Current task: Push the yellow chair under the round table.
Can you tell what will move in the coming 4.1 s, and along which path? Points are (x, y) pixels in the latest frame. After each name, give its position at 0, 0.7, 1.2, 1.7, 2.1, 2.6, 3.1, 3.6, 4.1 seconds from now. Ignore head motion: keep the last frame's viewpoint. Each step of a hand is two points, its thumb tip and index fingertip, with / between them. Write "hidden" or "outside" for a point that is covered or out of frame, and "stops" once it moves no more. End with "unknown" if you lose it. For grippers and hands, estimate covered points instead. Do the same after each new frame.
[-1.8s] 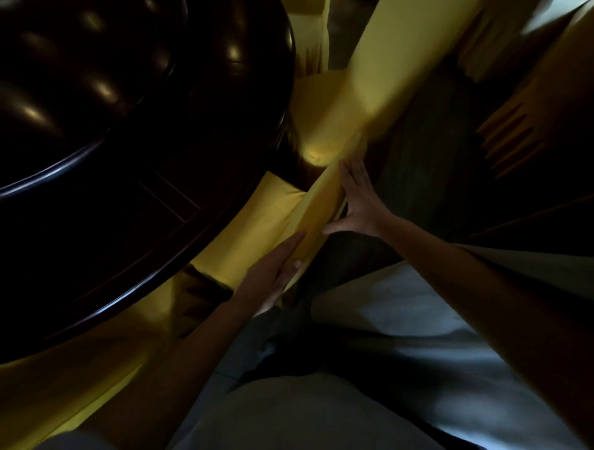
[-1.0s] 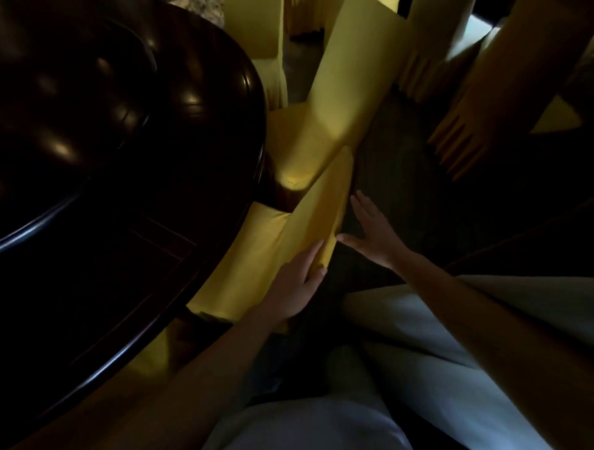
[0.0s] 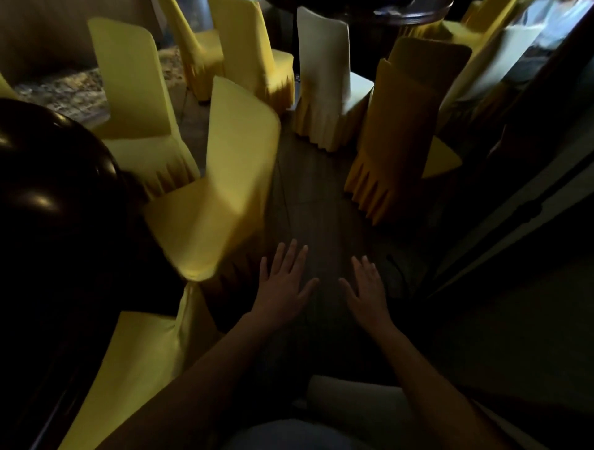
yellow covered chair: (223, 199) (223, 199) (223, 199) (223, 199) (223, 199) (223, 199) (220, 196) (218, 196) (203, 201)
left hand: (316, 275)/(304, 242) (316, 188)/(307, 165) (291, 123)/(281, 106) (266, 93)/(249, 82) (259, 96)/(238, 93) (247, 93)/(225, 95) (261, 105)/(250, 117) (263, 110)/(252, 112) (236, 116)/(224, 128)
right hand: (340, 277)/(355, 256) (335, 196)/(347, 180) (303, 134)/(309, 119) (281, 93)/(276, 81) (266, 86)/(252, 78) (245, 82)/(227, 73) (249, 92)/(236, 99) (247, 94)/(234, 96) (226, 100)/(215, 100)

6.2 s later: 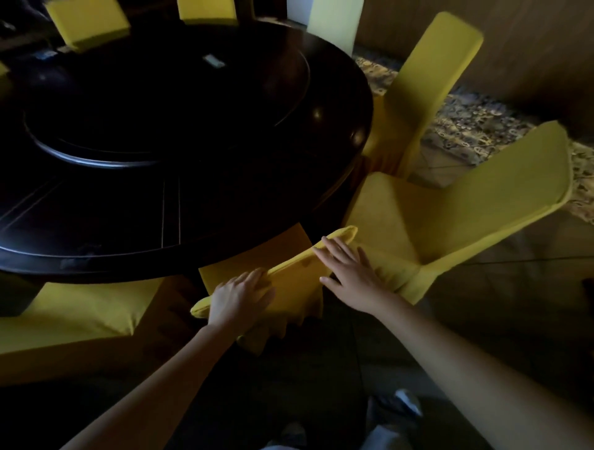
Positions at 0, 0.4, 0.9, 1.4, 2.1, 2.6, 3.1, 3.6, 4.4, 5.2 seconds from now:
yellow covered chair: (277, 283) (363, 225) stops
yellow covered chair: (436, 227) (436, 227) (436, 227) (436, 227) (436, 227) (429, 218) (425, 222) (410, 217) (376, 196) (370, 199)
left hand: (274, 288)/(262, 268) (389, 249)/(369, 219) outside outside (575, 155)/(556, 133) (561, 164)/(529, 153) (579, 162)/(532, 174) (553, 153)/(514, 165) (488, 122)/(465, 135) (489, 119)/(462, 132)
right hand: (320, 274)/(315, 245) (430, 265)/(431, 234) outside outside (585, 154)/(581, 130) (562, 150)/(534, 143) (559, 150)/(536, 147) (535, 143)/(516, 139) (478, 112)/(462, 113) (472, 117)/(461, 113)

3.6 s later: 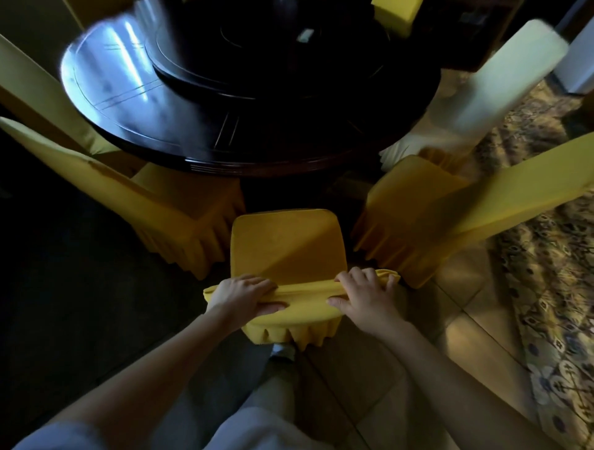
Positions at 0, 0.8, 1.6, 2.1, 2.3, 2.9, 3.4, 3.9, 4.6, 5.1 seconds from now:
yellow covered chair: (292, 280) (308, 241) (310, 240) (307, 240) (305, 241) (294, 247) stops
left hand: (285, 306)/(275, 283) (317, 224)/(304, 221) (322, 222)/(311, 218) (325, 216)/(315, 218) (329, 218)/(323, 221) (464, 234)/(472, 211) outside outside outside outside
right hand: (328, 295)/(335, 277) (352, 218)/(358, 211) (358, 223)/(367, 214) (355, 220)/(362, 208) (357, 221)/(364, 202) (465, 244)/(497, 222) outside outside outside outside

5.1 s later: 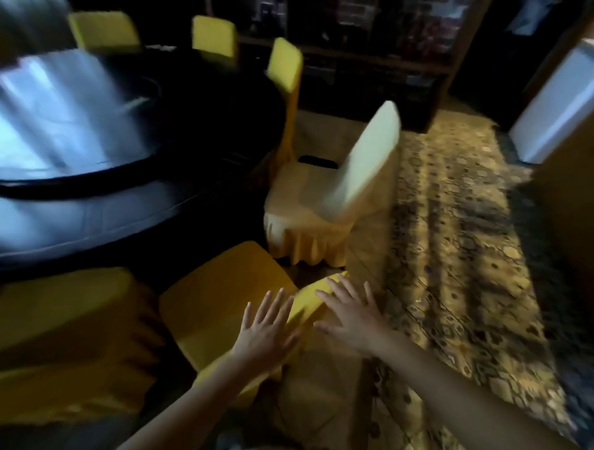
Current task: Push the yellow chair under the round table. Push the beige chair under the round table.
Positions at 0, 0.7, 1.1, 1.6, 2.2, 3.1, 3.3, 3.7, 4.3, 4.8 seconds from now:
yellow covered chair: (246, 320) (253, 317) (241, 304) (231, 282) (223, 267) (223, 266) (224, 268) (194, 283) stops
left hand: (300, 331)/(290, 292) (271, 365)/(248, 343) (258, 331)/(236, 317) (239, 287)/(221, 278) (220, 254)/(207, 246) (219, 244)/(210, 245) (229, 238)/(222, 233) (305, 206)/(305, 183) (406, 178)/(405, 159) (411, 138)/(406, 124)
right hand: (313, 320)/(315, 287) (307, 319)/(309, 295) (291, 295)/(294, 275) (271, 259)/(273, 243) (253, 230)/(256, 216) (249, 225)/(255, 208) (254, 230)/(256, 205) (316, 220)/(319, 198) (421, 181)/(425, 165) (424, 149)/(427, 137)

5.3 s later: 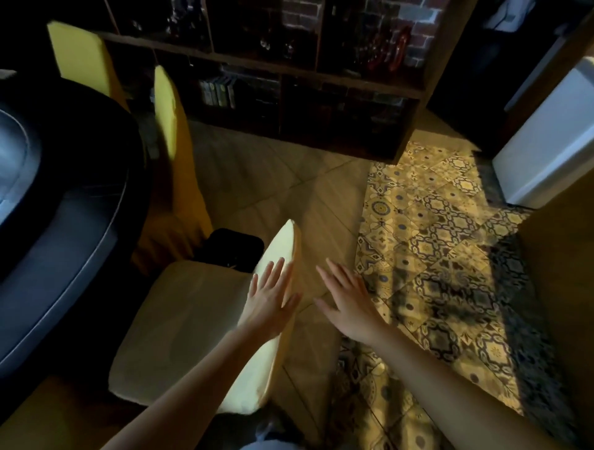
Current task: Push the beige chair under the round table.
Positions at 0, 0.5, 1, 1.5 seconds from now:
beige covered chair: (218, 329) (218, 329) (228, 326) (209, 315)
left hand: (302, 288)/(292, 257) (281, 283)/(252, 262) (296, 318)/(274, 319) (252, 307)/(233, 318)
right hand: (314, 296)/(318, 262) (285, 266)/(272, 253) (293, 282)/(276, 269) (256, 267)/(244, 256)

